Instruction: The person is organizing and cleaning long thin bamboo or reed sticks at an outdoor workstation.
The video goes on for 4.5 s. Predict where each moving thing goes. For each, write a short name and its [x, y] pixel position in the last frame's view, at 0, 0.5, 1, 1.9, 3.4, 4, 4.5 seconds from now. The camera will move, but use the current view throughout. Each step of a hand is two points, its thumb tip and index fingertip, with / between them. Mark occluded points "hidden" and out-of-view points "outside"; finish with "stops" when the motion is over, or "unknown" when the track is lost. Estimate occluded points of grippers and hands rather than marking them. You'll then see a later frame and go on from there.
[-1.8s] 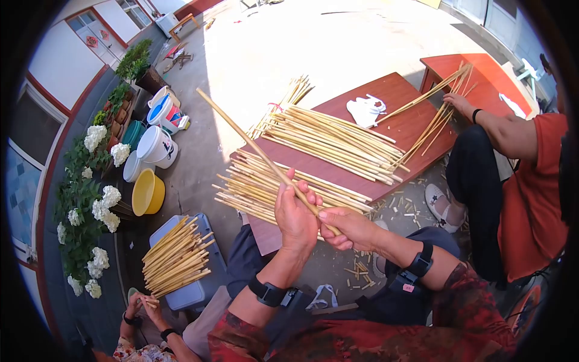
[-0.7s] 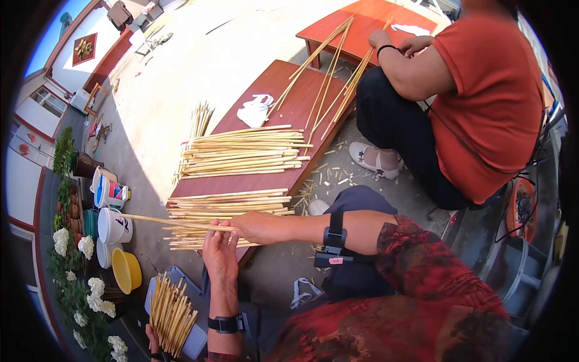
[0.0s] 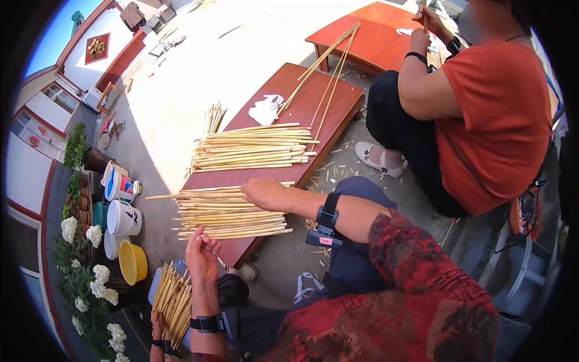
long thin reed stick: [217, 192] [202, 194] [199, 189] hidden hidden hidden hidden
long pale mottled reed stick: hidden hidden hidden [231, 167] [189, 208] [191, 189] [197, 181]
left hand: [197, 235]/[200, 226] [199, 217]/[202, 210] [181, 211]/[186, 204] [185, 203]/[189, 195] [159, 209]/[164, 199] [198, 190]/[201, 180] [206, 187]/[211, 177]
right hand: [244, 196]/[248, 192] [256, 193]/[255, 189] [271, 192]/[270, 192] [275, 167]/[276, 166] [237, 202]/[245, 212] [235, 199]/[239, 209] [232, 195]/[234, 204]

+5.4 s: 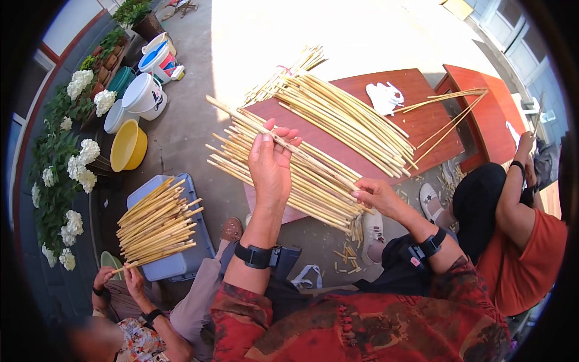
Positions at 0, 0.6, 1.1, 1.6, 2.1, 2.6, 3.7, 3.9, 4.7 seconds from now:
long pale mottled reed stick: [289, 147] [299, 155] [300, 146] [307, 140] [308, 146] [307, 155] [318, 150] [320, 151] [322, 154]
left hand: [267, 135]/[275, 122] [232, 132]/[237, 119] [294, 142]/[299, 130] [312, 146]/[318, 137] [303, 141]/[310, 131] [254, 128]/[260, 118] [294, 140]/[300, 131] [311, 148]/[319, 140] [325, 159]/[330, 150]
right hand: [355, 194]/[352, 196] [375, 189]/[376, 182] [363, 197]/[362, 190] [360, 198]/[359, 191] [365, 195]/[366, 184] [369, 195]/[370, 185] [372, 186]/[367, 169] stops

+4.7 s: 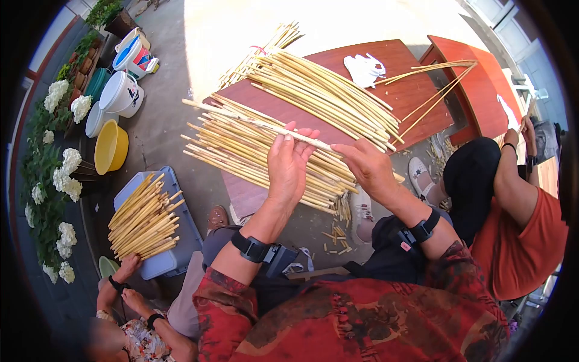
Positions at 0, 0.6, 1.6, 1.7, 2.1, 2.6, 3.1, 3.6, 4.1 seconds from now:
long pale mottled reed stick: [289, 133] [294, 133] [286, 139] [286, 140] [273, 138] [266, 145] [261, 137] [269, 138] [279, 132]
left hand: [294, 137]/[300, 127] [295, 134]/[302, 125] [198, 115]/[206, 103] [191, 117]/[199, 105] [269, 127]/[280, 119] [180, 119]/[191, 107] [228, 120]/[238, 107] [215, 122]/[222, 107] [260, 116]/[267, 112]
right hand: [347, 161]/[337, 148] [339, 167]/[331, 150] [355, 165]/[343, 153] [356, 163]/[343, 153] [341, 169]/[330, 154] [347, 173]/[336, 161] [339, 172]/[328, 163] [343, 171]/[334, 154] [338, 174]/[325, 179]

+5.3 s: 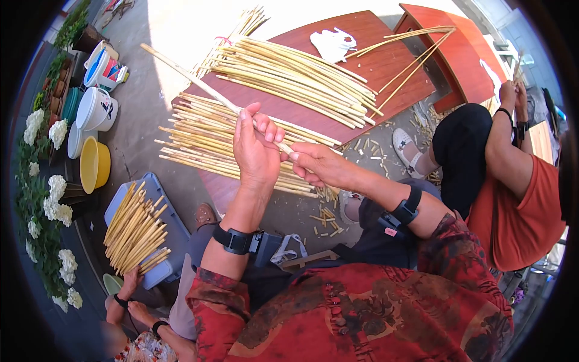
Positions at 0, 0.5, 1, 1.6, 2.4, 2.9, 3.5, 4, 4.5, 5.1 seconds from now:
long pale mottled reed stick: [240, 111] [239, 117] [226, 123] [232, 117] [211, 122] [250, 100] [222, 126] [225, 119] [218, 142] [221, 119]
left hand: [241, 113]/[258, 107] [247, 118]/[261, 116] [223, 116]/[237, 113] [241, 118]/[255, 115] [208, 117]/[216, 100] [282, 134]/[287, 119] [209, 113]/[215, 97] [214, 120]/[222, 105] [141, 134]/[147, 120] [262, 127]/[271, 119]
right hand: [293, 156]/[281, 162] [293, 159]/[284, 168] [293, 161]/[279, 169] [291, 159]/[285, 170] [296, 161]/[285, 175] [304, 147]/[291, 153] [299, 177]/[291, 191] [300, 173]/[294, 185] [324, 162]/[322, 152] [300, 153]/[296, 142]

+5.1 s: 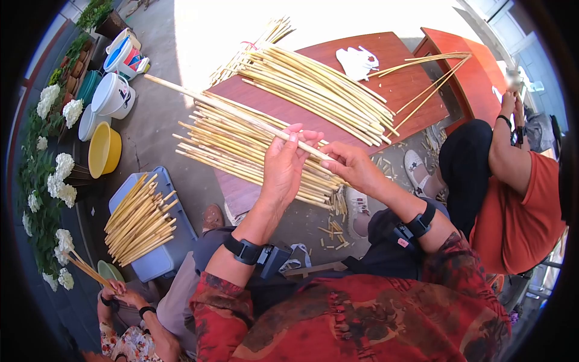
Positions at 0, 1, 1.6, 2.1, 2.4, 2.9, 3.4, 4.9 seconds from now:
long pale mottled reed stick: [253, 120] [278, 105] [260, 119] [260, 141] [271, 137] hidden hidden hidden
long yellow reed stick with pointed tip: hidden hidden hidden hidden hidden hidden [305, 105] [231, 141]
left hand: [293, 133]/[301, 127] [310, 142]/[308, 127] [291, 133]/[304, 131] [176, 120]/[185, 113] [156, 133]/[160, 123] [179, 128]/[189, 117] [199, 122]/[208, 111] [154, 124]/[166, 116]
right hand: [326, 162]/[323, 152] [318, 167]/[316, 169] [314, 178]/[318, 184] [342, 165]/[347, 162] [342, 158]/[347, 156] [332, 158]/[328, 150] [362, 140]/[358, 135] [343, 166]/[349, 162]

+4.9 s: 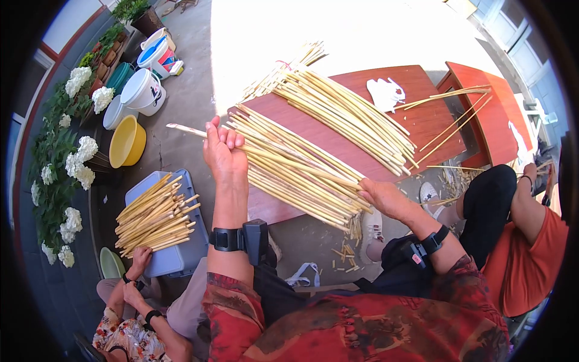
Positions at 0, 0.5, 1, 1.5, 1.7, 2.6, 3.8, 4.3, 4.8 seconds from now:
long yellow reed stick with pointed tip: [270, 156] [259, 150] [270, 126] [321, 161] [338, 180] [319, 192] [293, 185] [289, 196] [303, 163]
left hand: [197, 126]/[210, 121] [214, 130]/[229, 124] [272, 130]/[286, 120] [272, 126]/[282, 111] [315, 152]/[324, 137] [308, 182]/[322, 164] [258, 145]/[269, 143] [224, 134]/[240, 130] [283, 144]/[299, 140]
right hand: [368, 192]/[373, 188] [350, 189]/[353, 185] [342, 187]/[336, 204] [401, 248]/[399, 246] [389, 271]/[384, 262] [366, 285]/[357, 279] [362, 250]/[355, 244] [365, 264]/[352, 267] [340, 214]/[329, 217]

